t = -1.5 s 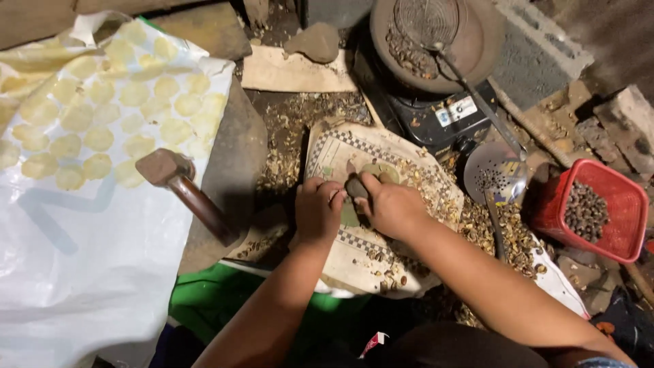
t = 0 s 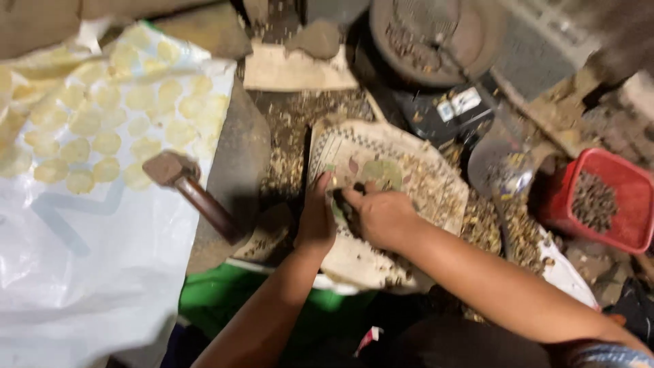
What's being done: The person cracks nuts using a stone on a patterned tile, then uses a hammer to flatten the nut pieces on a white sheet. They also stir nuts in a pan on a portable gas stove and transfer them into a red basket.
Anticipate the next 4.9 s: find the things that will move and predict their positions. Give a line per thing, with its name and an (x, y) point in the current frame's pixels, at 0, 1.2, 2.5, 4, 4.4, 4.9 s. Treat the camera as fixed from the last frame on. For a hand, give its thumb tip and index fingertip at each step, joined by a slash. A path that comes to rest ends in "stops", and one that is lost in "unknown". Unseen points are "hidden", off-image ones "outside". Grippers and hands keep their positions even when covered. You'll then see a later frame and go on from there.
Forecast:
smooth dark grey stone: (359, 192) (418, 216) stops
long-handled wire mesh strainer: (439, 46) (474, 20) (426, 44) (452, 32) (432, 51) (439, 56)
bunch of roasted brown nuts: (409, 49) (409, 49) (391, 22) (427, 13) (405, 29) (417, 27)
left hand: (327, 201)/(329, 174) (348, 213)/(342, 188) (344, 212)/(339, 187) (343, 215)/(339, 192) (346, 214)/(340, 192) (341, 209)/(335, 189)
right hand: (358, 218)/(349, 191) (502, 107)/(492, 89) (483, 101)/(468, 99) (493, 81)/(497, 88) (495, 91)/(486, 88) (497, 106)/(482, 108)

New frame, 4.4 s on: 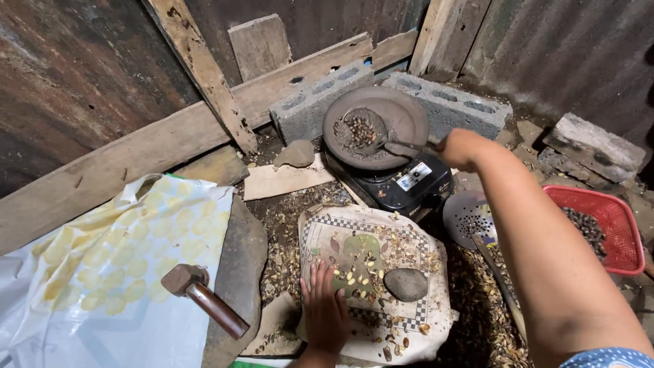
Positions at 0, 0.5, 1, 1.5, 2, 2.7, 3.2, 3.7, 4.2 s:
left hand: (341, 291)/(333, 271) (337, 287)/(330, 269) (337, 289)/(329, 268) (336, 289)/(329, 270) (335, 288)/(327, 268) (339, 266)/(342, 256) (342, 273)/(343, 266) (336, 285)/(342, 284) (333, 266)/(331, 268)
right hand: (442, 162)/(437, 160) (448, 172)/(440, 175) (431, 164)/(427, 166) (441, 174)/(439, 175) (434, 179)/(421, 178) (386, 272)/(383, 261) (376, 264)/(368, 253) (373, 277)/(365, 271) (369, 286)/(366, 283)

